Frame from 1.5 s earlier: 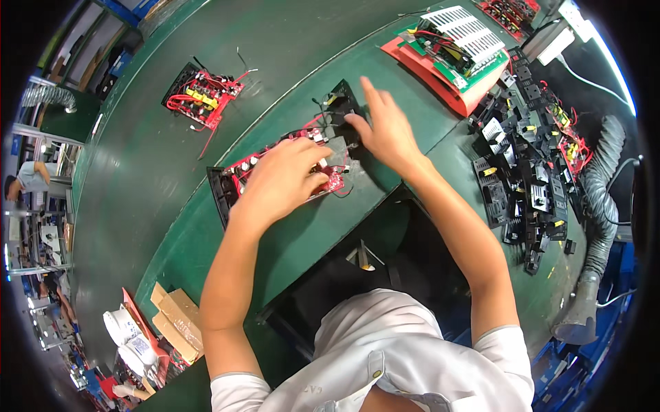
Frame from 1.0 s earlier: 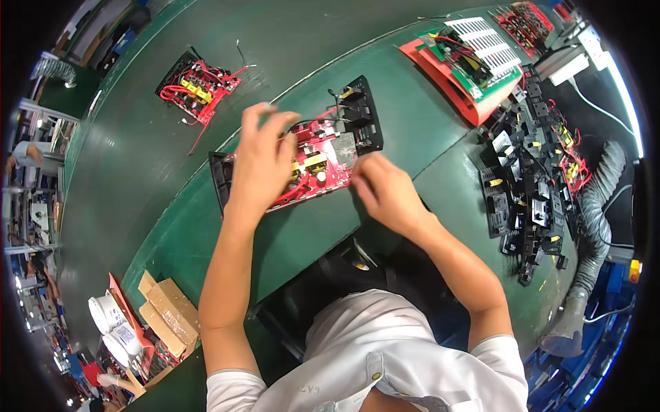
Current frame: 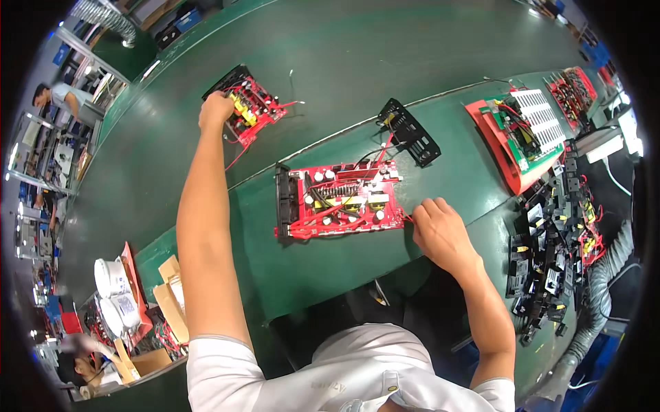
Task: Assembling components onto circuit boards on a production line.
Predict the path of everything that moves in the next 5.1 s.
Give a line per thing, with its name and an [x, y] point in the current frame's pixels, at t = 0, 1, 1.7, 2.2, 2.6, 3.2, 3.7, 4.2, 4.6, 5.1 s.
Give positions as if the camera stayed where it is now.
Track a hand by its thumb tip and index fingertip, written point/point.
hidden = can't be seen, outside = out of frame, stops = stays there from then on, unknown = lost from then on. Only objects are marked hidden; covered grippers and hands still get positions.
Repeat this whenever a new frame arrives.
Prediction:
black plastic socket panel: [408, 132] [408, 132] [408, 132] [408, 132] [408, 132] [415, 154] [408, 146] [403, 145] [406, 140] [397, 150]
red circuit board with black end plate: [245, 105] [222, 252] [226, 245] stops
left hand: [228, 97]/[220, 94] [191, 245]/[193, 232] [422, 222]/[418, 219] [443, 213]/[435, 204] [442, 213]/[442, 204] [392, 190]/[392, 181] [380, 181]/[386, 169] [381, 181]/[386, 171] [391, 176]/[390, 170] [392, 182]/[387, 159]
right hand: [418, 223]/[421, 221] [404, 191]/[419, 163] [458, 215]/[459, 214] [470, 187]/[460, 181] [469, 200]/[467, 203] [416, 184]/[422, 174] [406, 182]/[408, 156] [405, 184]/[406, 160] [408, 183]/[411, 158] [402, 187]/[406, 164]

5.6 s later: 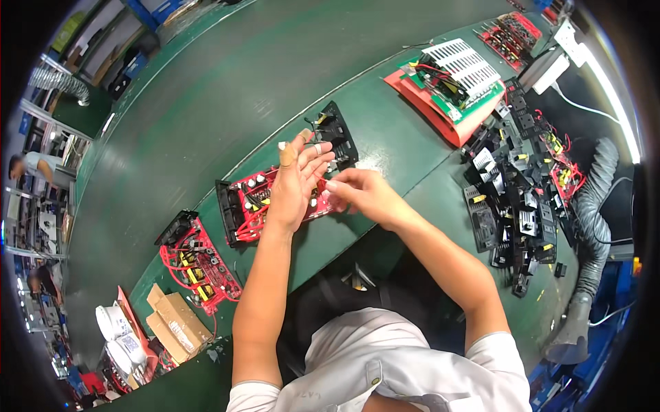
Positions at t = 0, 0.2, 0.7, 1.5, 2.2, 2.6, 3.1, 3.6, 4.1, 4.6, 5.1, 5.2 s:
red circuit board with black end plate: [266, 201] [266, 201] [266, 201] [266, 201] [266, 201] [281, 200] [243, 116] [195, 156] stops
black plastic socket panel: [336, 134] [336, 134] [336, 134] [347, 131] [341, 135] [340, 142] [285, 66] [216, 109] stops
red circuit board with black end plate: [198, 263] [198, 263] [198, 263] [198, 263] [198, 263] [198, 263] [198, 263] [198, 258] [221, 142] [286, 186] [275, 192] [275, 192]
black plastic socket panel: hidden hidden hidden hidden hidden hidden hidden hidden hidden [519, 179] [434, 161] [396, 188]
left hand: [280, 142]/[308, 133] [320, 177]/[324, 157] [332, 184]/[330, 172] [325, 169]/[327, 160] [331, 170]/[332, 163] [236, 214]/[221, 179] [210, 129]/[200, 111] [175, 238]/[178, 224] [163, 144]/[166, 145] [237, 184]/[229, 191] [349, 188]/[339, 139] [369, 201]/[362, 155]
right hand: [331, 183]/[331, 189] [334, 180]/[334, 189] [337, 176]/[338, 183] [345, 169]/[345, 141] [343, 173]/[344, 147] [351, 161]/[356, 140] [355, 163]/[359, 143] [354, 160]/[357, 142] [445, 183]/[453, 150] [536, 191]/[538, 174] [475, 187]/[464, 172] [432, 215]/[424, 193]

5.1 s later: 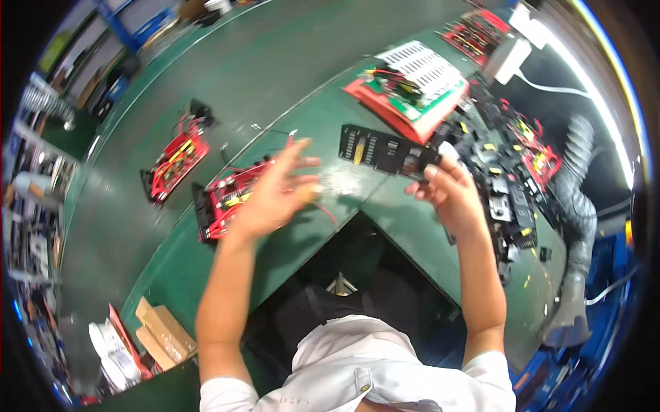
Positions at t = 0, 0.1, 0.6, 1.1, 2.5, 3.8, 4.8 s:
black plastic socket panel: [388, 152] [354, 181] [364, 136] [319, 130] [308, 133] [302, 132] [299, 138]
left hand: [310, 184]/[300, 142] [329, 195]/[321, 155] [299, 139]/[294, 118] [292, 142]/[287, 132] [259, 142]/[259, 134] [274, 131]/[276, 129] [276, 133]/[276, 133]
right hand: [431, 171]/[420, 159] [392, 203]/[383, 184] [360, 142]/[351, 146] [320, 131]/[310, 126] [304, 144]/[305, 124] [303, 142]/[298, 124] [295, 148]/[296, 124]

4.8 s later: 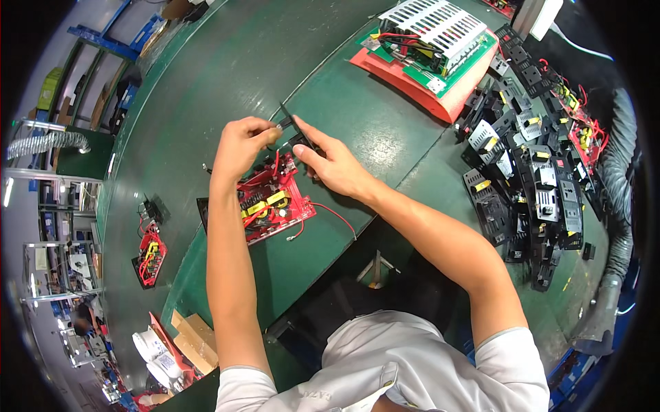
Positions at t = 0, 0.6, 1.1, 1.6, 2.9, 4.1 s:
left hand: [275, 131]/[276, 130] [217, 174]/[218, 153] [280, 168]/[280, 159] [288, 161]/[288, 153] [265, 187]/[264, 167] [261, 155]/[262, 141]
right hand: [297, 149]/[294, 116] [310, 129]/[304, 118] [308, 128]/[301, 126] [300, 138]/[294, 125] [305, 132]/[297, 133] [310, 130]/[302, 128]

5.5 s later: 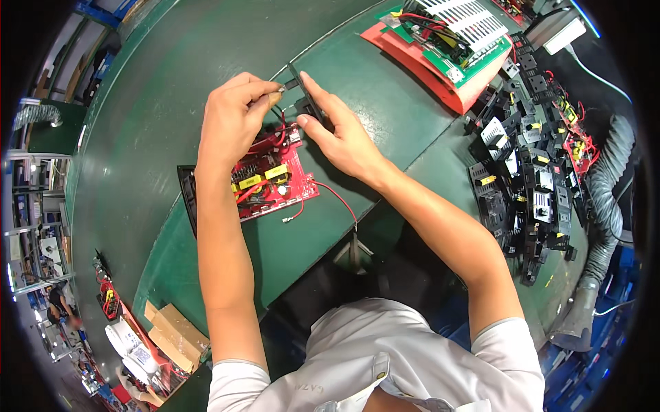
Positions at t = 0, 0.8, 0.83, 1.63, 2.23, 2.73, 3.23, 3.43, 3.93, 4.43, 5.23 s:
left hand: [272, 97]/[276, 86] [245, 89]/[241, 56] [249, 92]/[244, 59] [298, 156]/[307, 127] [287, 141]/[303, 116] [326, 146]/[337, 129] [347, 161]/[343, 162] [348, 167]/[345, 162] [323, 147]/[322, 132] [306, 143]/[306, 129] [310, 144]/[308, 134]
right hand: [301, 122]/[304, 78] [322, 231]/[306, 213] [319, 229]/[304, 213] [357, 198]/[358, 191] [321, 209]/[314, 198] [358, 144]/[345, 137] [360, 153]/[351, 149] [360, 162]/[356, 163] [335, 139]/[337, 139] [327, 133]/[325, 111] [331, 139]/[326, 111]

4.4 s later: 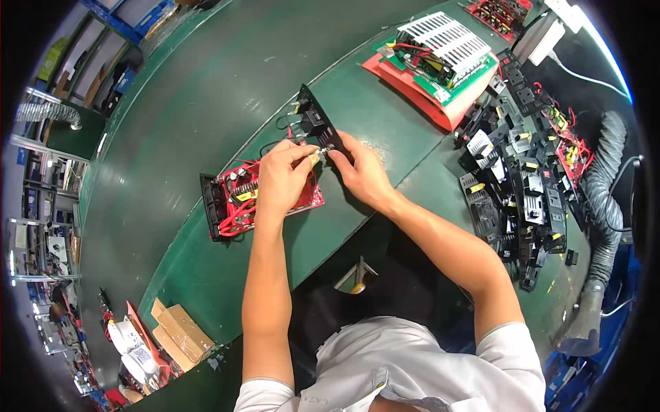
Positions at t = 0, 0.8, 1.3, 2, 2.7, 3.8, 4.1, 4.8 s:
left hand: [314, 158]/[315, 146] [318, 159]/[316, 150] [282, 134]/[289, 114] [319, 157]/[316, 126] [315, 154]/[316, 143] [317, 159]/[316, 147] [317, 158]/[315, 148] [300, 153]/[292, 134]
right hand: [333, 150]/[331, 131] [336, 155]/[332, 130] [340, 148]/[350, 112] [333, 146]/[330, 146] [335, 134]/[353, 110] [334, 156]/[329, 127] [334, 155]/[329, 128] [341, 152]/[339, 126]

